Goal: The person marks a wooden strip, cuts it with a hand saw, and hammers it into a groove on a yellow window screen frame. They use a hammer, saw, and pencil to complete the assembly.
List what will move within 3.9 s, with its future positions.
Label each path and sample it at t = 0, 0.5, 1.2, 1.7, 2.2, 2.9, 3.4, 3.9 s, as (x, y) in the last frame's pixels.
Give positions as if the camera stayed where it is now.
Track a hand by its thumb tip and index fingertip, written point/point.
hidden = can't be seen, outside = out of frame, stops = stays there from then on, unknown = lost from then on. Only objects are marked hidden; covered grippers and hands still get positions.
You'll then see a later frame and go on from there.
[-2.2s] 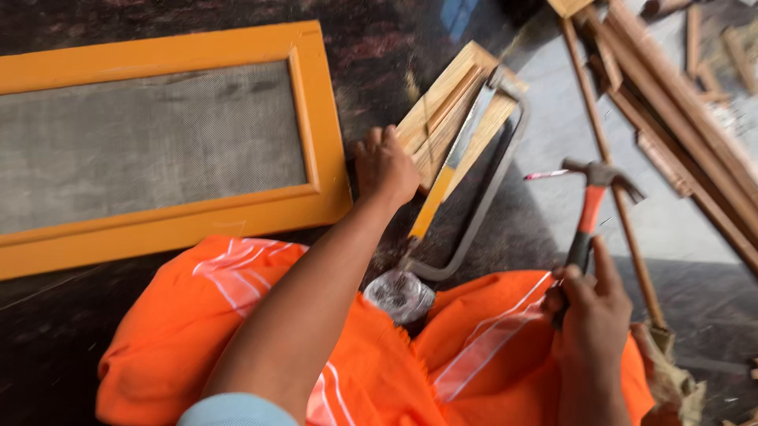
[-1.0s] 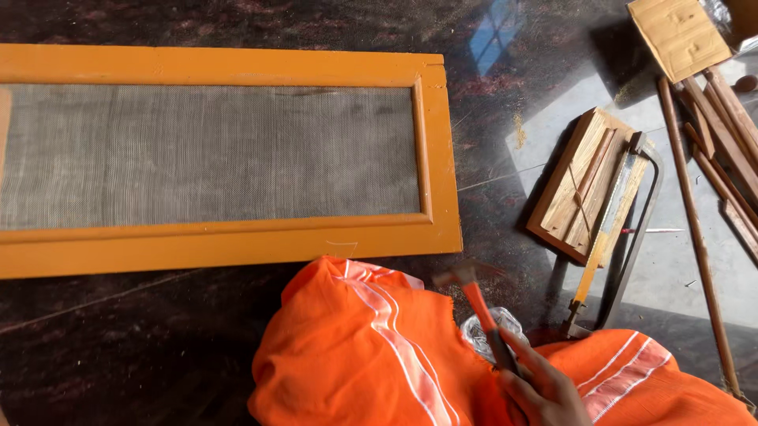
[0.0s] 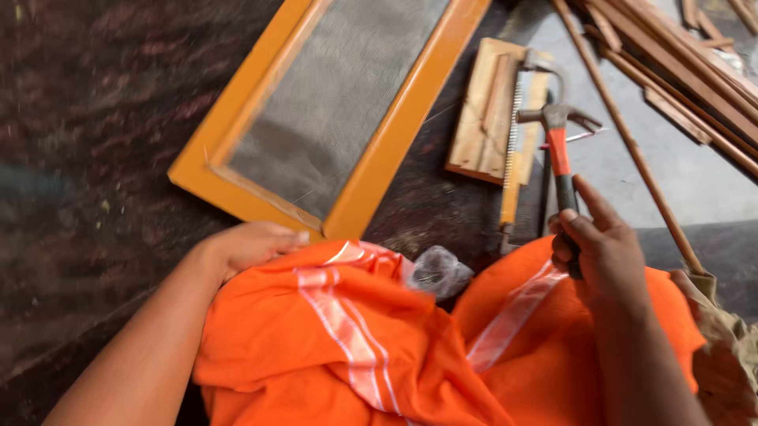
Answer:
claw hammer with orange and black handle: (560, 168) (642, 197) (636, 195) (611, 183) stops
long yellow wooden strip: hidden hidden hidden hidden hidden outside outside (723, 258)
left hand: (301, 236)/(305, 252) (408, 317)/(395, 305) (423, 288)/(426, 285) (416, 282)/(421, 276) (418, 275)/(418, 271) (424, 284)/(415, 278) (429, 284)/(419, 277) (527, 256)/(499, 212)
right hand: (570, 201)/(576, 167) (637, 211)/(636, 200) (615, 205)/(633, 195) (623, 176)/(623, 176) (668, 181)/(662, 195) outside outside (664, 264)/(659, 256)

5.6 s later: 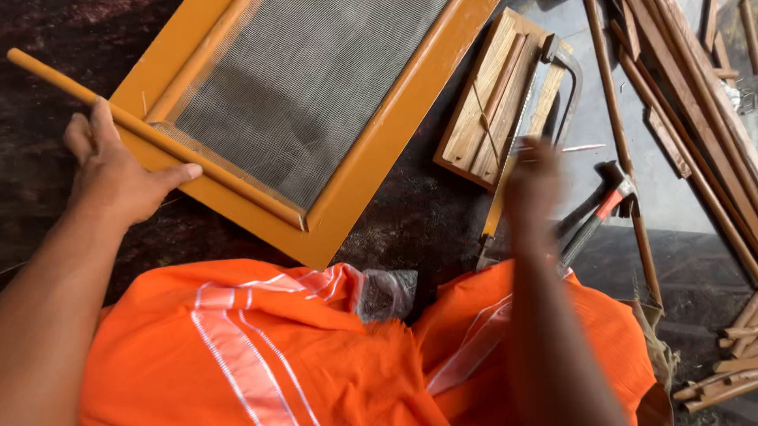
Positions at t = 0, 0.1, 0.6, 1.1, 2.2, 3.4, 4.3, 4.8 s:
pink and white pen: (574, 149) (574, 149) (582, 173) (367, 210) (329, 227) (327, 235) (327, 233) (343, 213)
long yellow wooden strip: (158, 138) (155, 141) (169, 149) (170, 158) (178, 164) (159, 162) (163, 159) (163, 152)
left hand: (190, 176)/(80, 95) (196, 175)/(98, 92) (208, 180)/(112, 99) (219, 188)/(110, 110) (219, 190)/(115, 114) (217, 193)/(104, 118) (219, 195)/(110, 116) (219, 189)/(109, 112)
right hand: (526, 155)/(521, 143) (587, 169)/(587, 138) (583, 187)/(589, 170) (389, 236)/(382, 213) (314, 235)/(315, 208) (327, 242)/(307, 220) (325, 242)/(307, 220) (337, 218)/(327, 206)

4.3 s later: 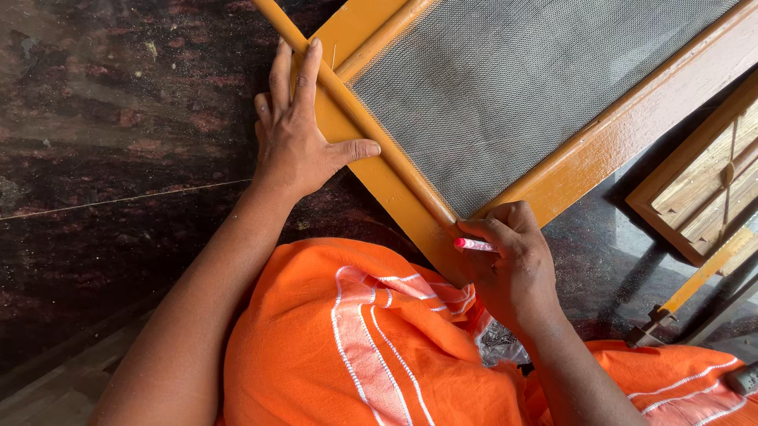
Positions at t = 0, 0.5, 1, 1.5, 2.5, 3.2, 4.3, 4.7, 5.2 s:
pink and white pen: (475, 245) (500, 231) (620, 212) (477, 167) (410, 107) (449, 109) outside outside outside
long yellow wooden strip: (352, 109) (355, 104) (360, 106) (347, 102) (325, 101) (349, 111) (596, 157) (714, 248) outside
short wooden strip offcut: (744, 160) (744, 160) (744, 160) (744, 160) (744, 160) (744, 160) (744, 160) outside hidden
left hand: (376, 157)/(314, 45) (379, 152)/(316, 41) (374, 148)/(315, 35) (380, 158)/(305, 41) (369, 167)/(293, 45) (380, 165)/(311, 42) (638, 81)/(715, 33) outside outside
right hand: (467, 252)/(461, 222) (492, 233)/(485, 214) (626, 186)/(561, 198) (464, 132)/(433, 125) (368, 93)/(358, 96) (423, 106)/(413, 104) outside outside outside

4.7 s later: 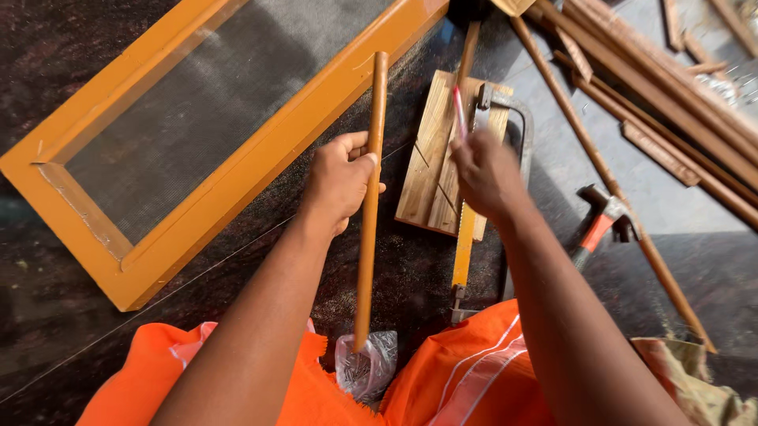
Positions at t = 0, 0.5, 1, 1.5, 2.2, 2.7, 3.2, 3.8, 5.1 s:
hacksaw: (488, 213) (488, 213) (488, 213) (488, 213) (506, 182) (521, 151) (430, 176) (403, 176) (405, 171)
wooden miter block: (448, 156) (448, 156) (448, 156) (448, 156) (435, 155) (424, 146) (422, 161) (420, 153) (420, 153)
pink and white pen: (459, 115) (445, 163) (522, 128) (549, 162) stops
long yellow wooden strip: (371, 201) (433, 201) (420, 204) (416, 203) (398, 188) (384, 177) (385, 188) stops
left hand: (375, 159)/(374, 141) (437, 167)/(425, 153) (424, 220)/(406, 211) (427, 223)/(412, 179) (385, 231)/(397, 181) (374, 217)/(386, 180) (394, 213)/(380, 176) (396, 217)/(380, 178) (398, 220)/(381, 184)
right hand: (466, 155)/(461, 173) (440, 184)/(433, 186) (520, 165)/(508, 161) (527, 197)/(545, 206) (520, 202)/(516, 200) (512, 225)/(508, 208) (453, 241)/(443, 209) (426, 242)/(418, 216) (429, 246)/(423, 219)

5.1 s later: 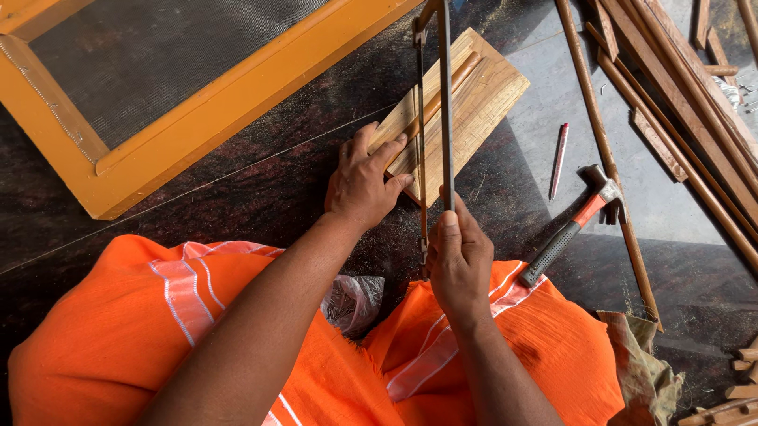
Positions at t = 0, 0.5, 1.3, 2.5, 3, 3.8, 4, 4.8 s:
right hand: (447, 216)/(442, 186) (445, 213)/(440, 187) (447, 210)/(436, 196) (447, 210)/(452, 188) (442, 210)/(448, 189) (442, 219)/(447, 196) stops

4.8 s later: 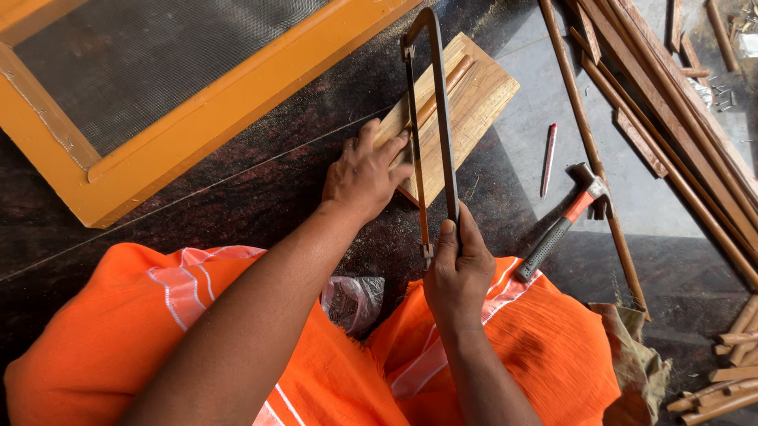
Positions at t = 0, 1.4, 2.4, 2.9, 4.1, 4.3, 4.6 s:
hacksaw: (432, 136) (429, 129) (423, 129) (427, 137) (420, 110) (425, 142) (425, 114)
right hand: (444, 222)/(450, 200) (444, 224)/(448, 200) (435, 227)/(440, 201) (439, 225)/(444, 201) (437, 211)/(437, 190) (440, 218)/(443, 194) (442, 194)/(442, 171)

